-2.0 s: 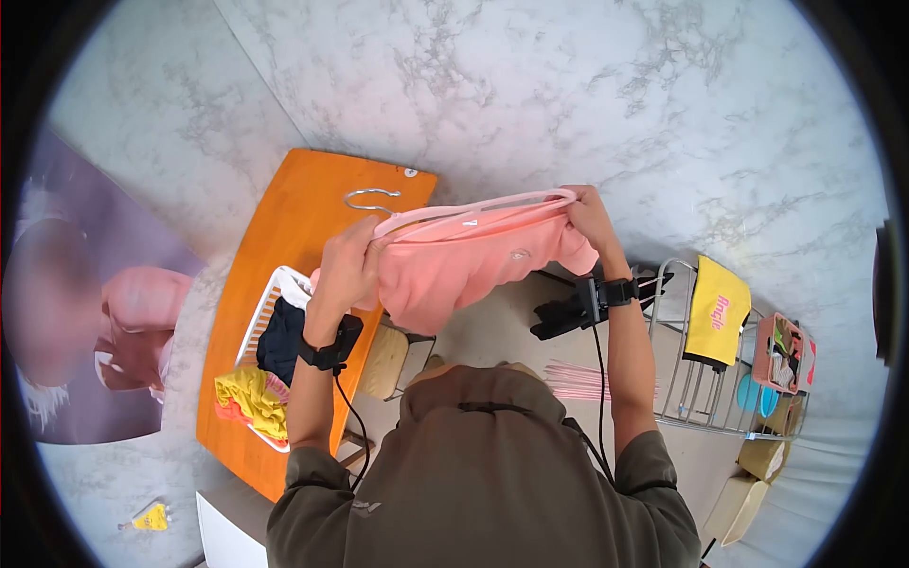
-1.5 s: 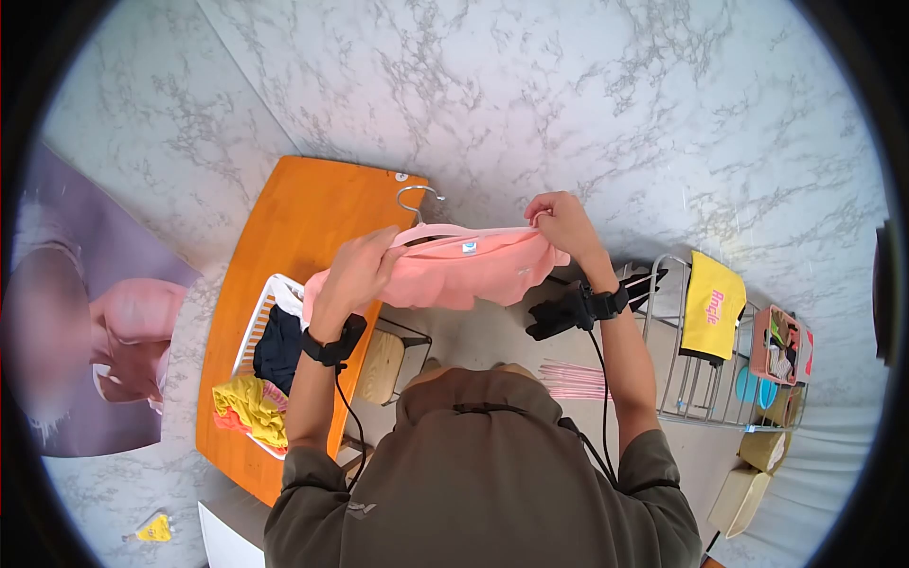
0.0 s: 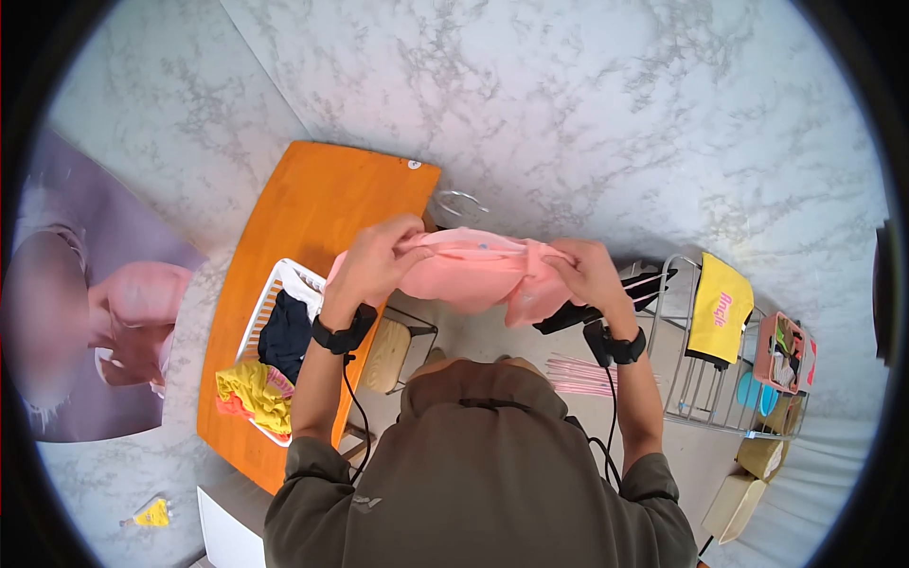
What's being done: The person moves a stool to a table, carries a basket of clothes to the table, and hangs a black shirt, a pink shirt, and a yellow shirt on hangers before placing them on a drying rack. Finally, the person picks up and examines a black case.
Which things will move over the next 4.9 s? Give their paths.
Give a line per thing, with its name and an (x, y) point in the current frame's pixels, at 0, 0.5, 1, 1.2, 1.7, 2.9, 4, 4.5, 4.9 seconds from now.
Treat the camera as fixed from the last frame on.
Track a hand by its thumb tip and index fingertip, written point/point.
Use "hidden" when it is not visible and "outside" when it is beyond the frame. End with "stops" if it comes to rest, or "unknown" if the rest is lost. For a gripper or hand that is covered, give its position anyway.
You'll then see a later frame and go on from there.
pink shirt: (476, 275) (481, 262) (492, 274) (487, 276) (500, 272) (555, 316) (633, 333) (631, 322) (623, 325)
pink hanger: (466, 239) (530, 218) (498, 227) (487, 238) (452, 223) (546, 300) (608, 321) (607, 313) (606, 310)
left hand: (422, 246)/(414, 232) (340, 225)/(341, 221) (393, 235)/(393, 216) (398, 244)/(395, 232) (378, 243)/(371, 236) (505, 293)/(501, 286) (605, 329)/(605, 324) (605, 325)/(608, 318) (582, 374)/(581, 369)
right hand: (551, 263)/(552, 250) (602, 256)/(602, 248) (589, 258)/(590, 253) (595, 264)/(597, 260) (621, 272)/(619, 271) (624, 333)/(627, 326) (645, 370)/(654, 365) (644, 364)/(655, 363) (645, 361)/(654, 363)

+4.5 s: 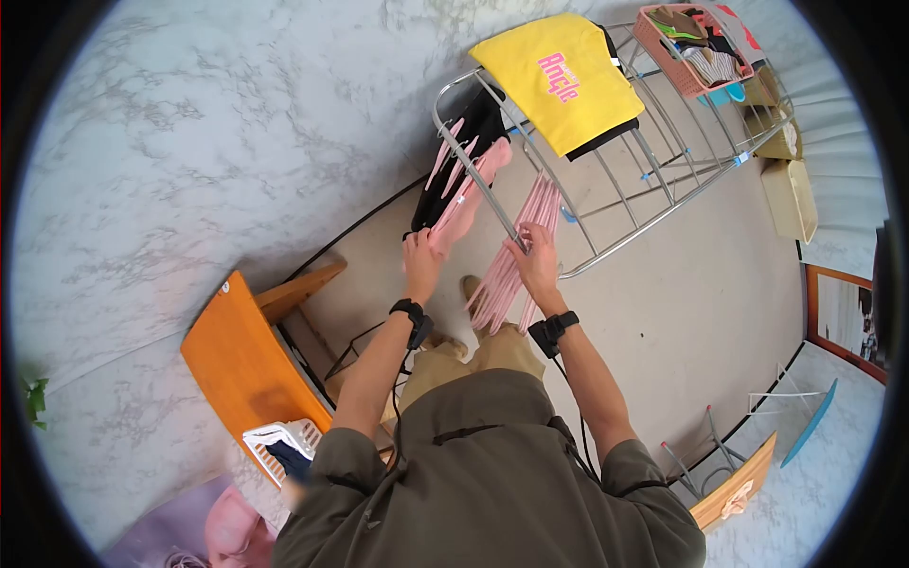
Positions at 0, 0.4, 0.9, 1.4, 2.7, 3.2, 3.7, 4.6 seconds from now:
pink hanger: hidden hidden (492, 234) (398, 322) (292, 468) (267, 466) (228, 491) (157, 424)
yellow shirt with pink lettering: (314, 511) (314, 511) (314, 511) (314, 511) (312, 510) (295, 518) (261, 521) (248, 457)
left hand: (436, 245)/(432, 235) (482, 286)/(478, 281) (453, 278)/(454, 278) (371, 364)/(373, 362) (320, 515)/(313, 518) (292, 540)/(289, 542) (253, 553)/(251, 554) (207, 482)/(206, 475)
right hand: (507, 244)/(523, 227) (505, 241)/(521, 227) (514, 232)/(530, 216) (464, 289)/(464, 262) (304, 467)/(310, 458) (298, 470)/(300, 464) (270, 504)/(265, 498) (222, 457)/(214, 448)

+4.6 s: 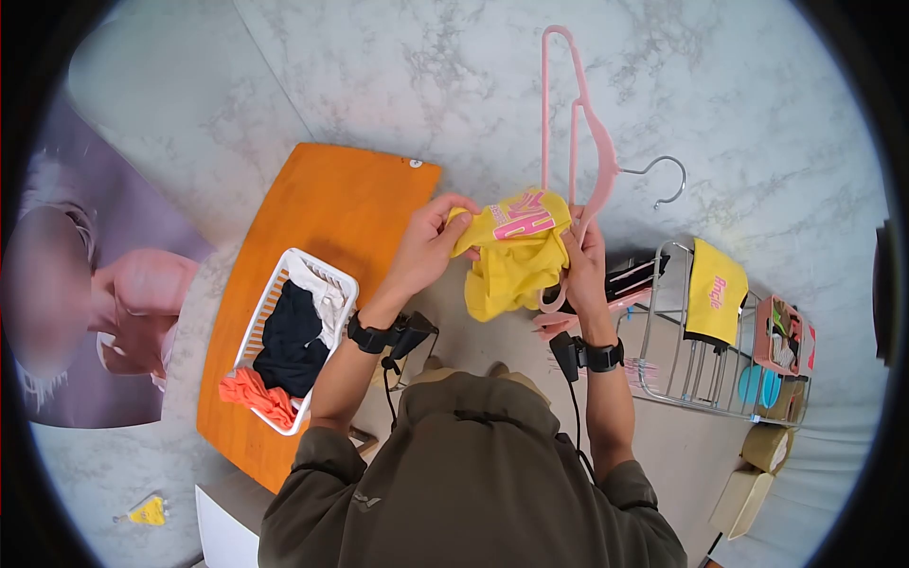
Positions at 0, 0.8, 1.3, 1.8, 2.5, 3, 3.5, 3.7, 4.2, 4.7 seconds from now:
pink hanger: (579, 168) (589, 192) (569, 201) (543, 209) (586, 181) (659, 153) (621, 162) (614, 170) (592, 171) (571, 231)
yellow shirt with pink lettering: (514, 250) (532, 252) (514, 260) (509, 263) (507, 263) (534, 260) (565, 282) (562, 291) (554, 289) (480, 287)
left hand: (468, 214)/(478, 212) (508, 216)/(512, 191) (508, 207)/(513, 196) (522, 217)/(529, 203) (471, 205)/(465, 207) (459, 245)/(441, 242) (540, 277)/(553, 259) (546, 281)/(563, 271) (520, 272)/(541, 259) (453, 223)/(451, 217)
right hand: (560, 226)/(561, 218) (584, 239)/(579, 240) (563, 243)/(561, 247) (500, 288)/(517, 276) (568, 235)/(569, 237) (624, 204)/(622, 208) (603, 223)/(603, 230) (599, 226)/(601, 235) (590, 231)/(587, 236) (589, 272)/(587, 284)

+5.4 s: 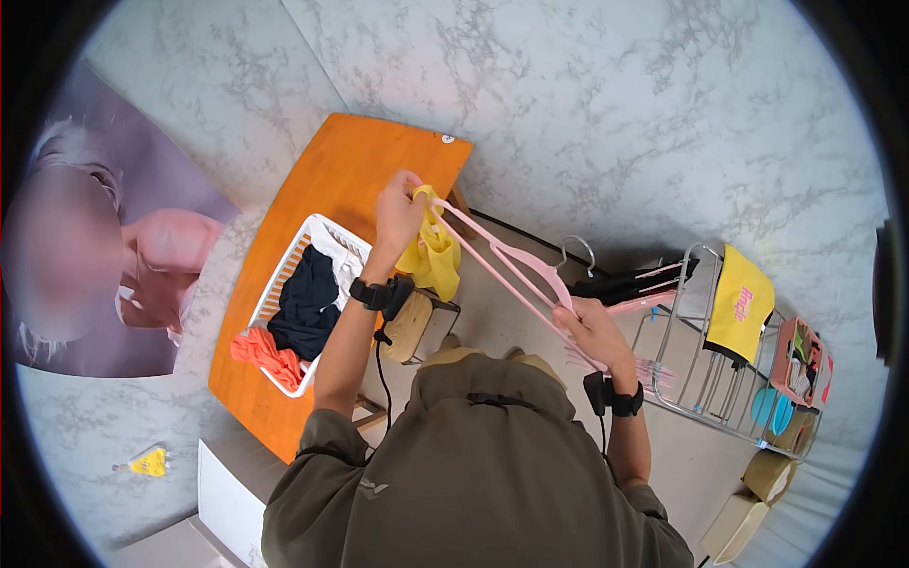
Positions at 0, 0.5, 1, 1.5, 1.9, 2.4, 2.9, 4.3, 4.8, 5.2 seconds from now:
pink hanger: (518, 274) (512, 269) (545, 277) (571, 285) (605, 285) (583, 306) (572, 274) (541, 256) (531, 260) (565, 267)
yellow shirt with pink lettering: (433, 253) (481, 269) (510, 268) (527, 280) (535, 297) (525, 307) (544, 293) (534, 288) (521, 293) (527, 290)
left hand: (419, 191)/(416, 186) (468, 213)/(463, 216) (517, 245)/(509, 236) (527, 253)/(527, 247) (531, 257)/(530, 251) (526, 269)/(527, 262) (500, 255)/(498, 249) (478, 249)/(474, 242) (476, 255)/(472, 248) (456, 236)/(451, 215)
right hand: (556, 311)/(563, 322) (540, 305)/(547, 316) (563, 309)/(567, 322) (604, 312)/(614, 312) (571, 294)/(572, 283) (544, 305)/(541, 299) (624, 309)/(614, 301) (610, 287)/(614, 272) (588, 291)/(593, 287) (609, 302)/(613, 298)

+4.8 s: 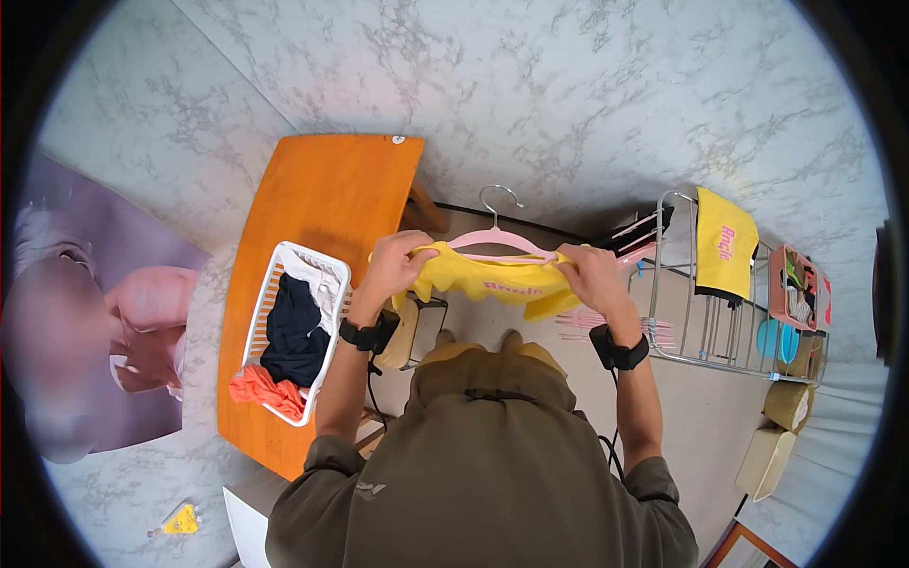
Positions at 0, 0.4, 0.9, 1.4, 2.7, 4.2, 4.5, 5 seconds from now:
pink hanger: (493, 244) (531, 245) (557, 241) (558, 249) (527, 270) (615, 277) stops
yellow shirt with pink lettering: (490, 280) (492, 271) (518, 257) (524, 256) (594, 275) (657, 292) (650, 291) (643, 277)
left hand: (437, 251)/(432, 245) (414, 237)/(404, 217) (429, 245)/(417, 227) (399, 223)/(399, 221) (452, 271)/(451, 268) (598, 283)/(604, 276) (593, 286)/(596, 279) (472, 357)/(476, 357)
right hand: (558, 263)/(563, 259) (583, 270)/(587, 265) (604, 274)/(609, 269) (610, 273)/(613, 277) (585, 281)/(585, 272) (592, 365)/(596, 357) (597, 401)/(595, 398) (583, 392)/(579, 391)

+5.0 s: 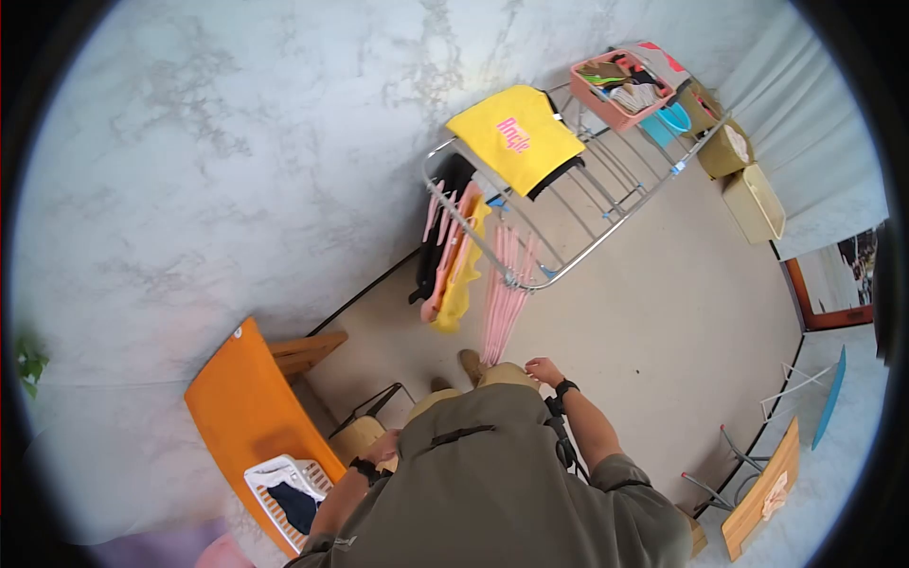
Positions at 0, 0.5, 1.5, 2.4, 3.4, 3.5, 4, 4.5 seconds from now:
left hand: (408, 439)/(414, 433) (394, 415)/(401, 414) (379, 450)/(377, 433) (302, 387)/(301, 358) (282, 377)/(302, 357) (276, 377)/(296, 358) (291, 391)/(310, 363) (305, 407)/(276, 349)
right hand: (525, 367)/(524, 367) (503, 362)/(502, 360) (490, 356)/(489, 354) (339, 396)/(304, 347) (324, 373)/(303, 328) (326, 373)/(305, 326) (325, 369)/(298, 344) (322, 353)/(308, 338)

